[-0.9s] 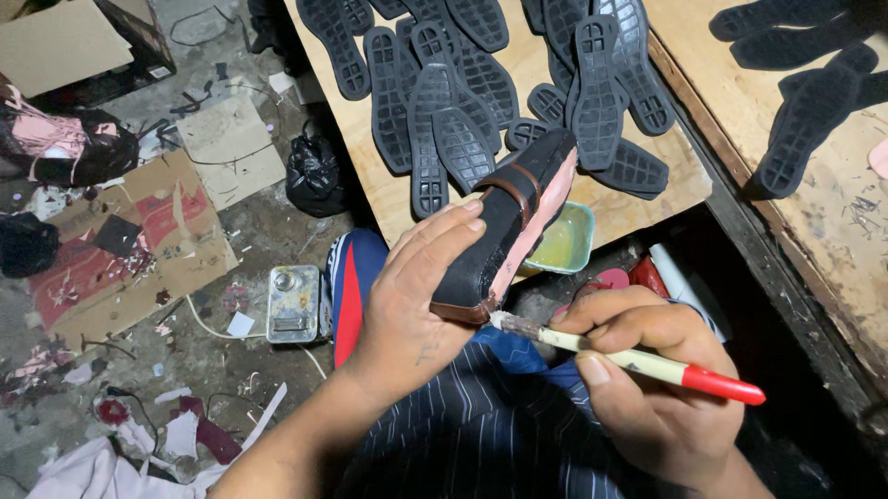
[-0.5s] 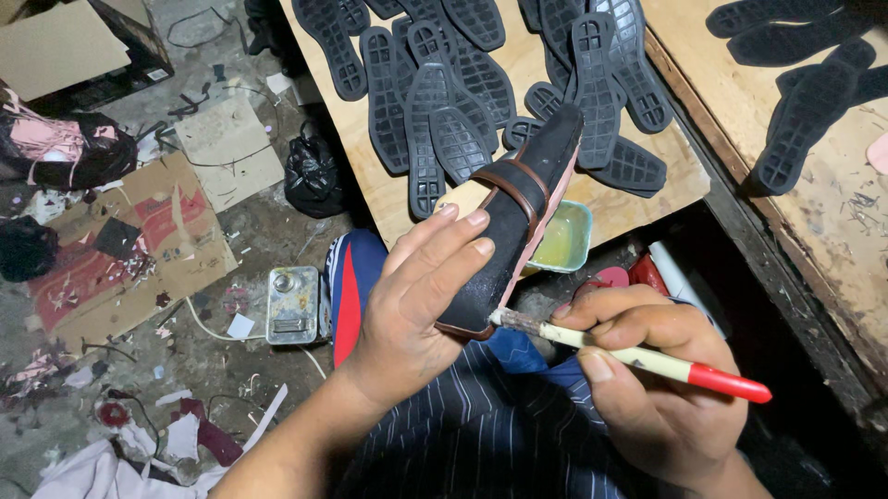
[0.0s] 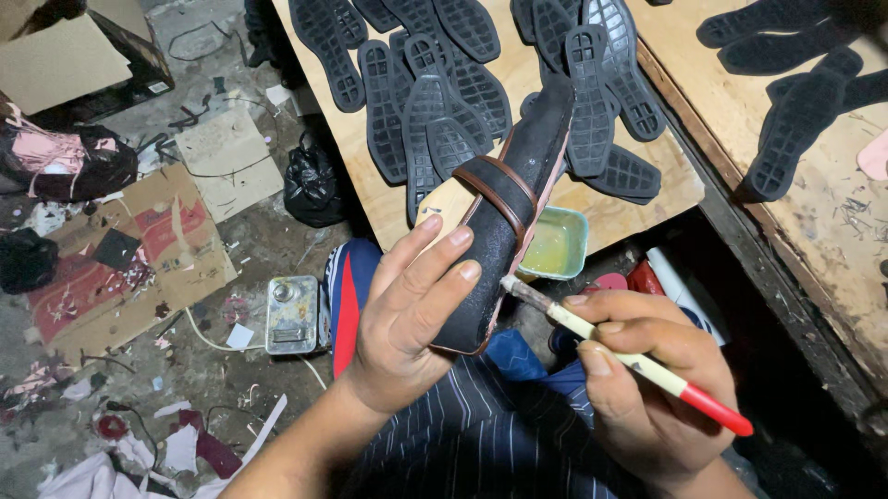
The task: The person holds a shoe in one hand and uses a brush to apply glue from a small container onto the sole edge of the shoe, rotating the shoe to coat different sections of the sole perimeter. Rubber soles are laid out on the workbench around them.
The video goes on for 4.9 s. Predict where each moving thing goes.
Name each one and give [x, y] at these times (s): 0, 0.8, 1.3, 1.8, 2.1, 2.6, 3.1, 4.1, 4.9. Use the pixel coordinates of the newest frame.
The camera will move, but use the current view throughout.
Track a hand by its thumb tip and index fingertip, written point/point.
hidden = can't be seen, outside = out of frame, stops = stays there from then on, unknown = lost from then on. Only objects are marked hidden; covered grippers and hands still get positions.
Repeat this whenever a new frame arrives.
black shoe with brown strap and pink underside: [499, 215] [487, 211] [513, 248] [517, 261] [516, 263] [505, 252] [440, 277] [464, 287] [445, 244]
glue brush with cream and red handle: [627, 355] [588, 385] [609, 369] [606, 374] [615, 370] [607, 329] [686, 266] [732, 348] [723, 316]
left hand: [492, 318]/[472, 270] [490, 303]/[465, 248] [491, 325]/[476, 244] [489, 331]/[477, 242] [491, 332]/[475, 240] [490, 325]/[459, 260] [406, 358]/[360, 275] [429, 371]/[385, 284] [391, 330]/[365, 248]
right hand: [593, 353]/[620, 333] [550, 383]/[572, 358] [573, 372]/[597, 348] [566, 376]/[587, 361] [575, 371]/[599, 352] [574, 328]/[594, 305] [683, 263]/[692, 251] [739, 354]/[726, 337] [766, 323]/[726, 320]

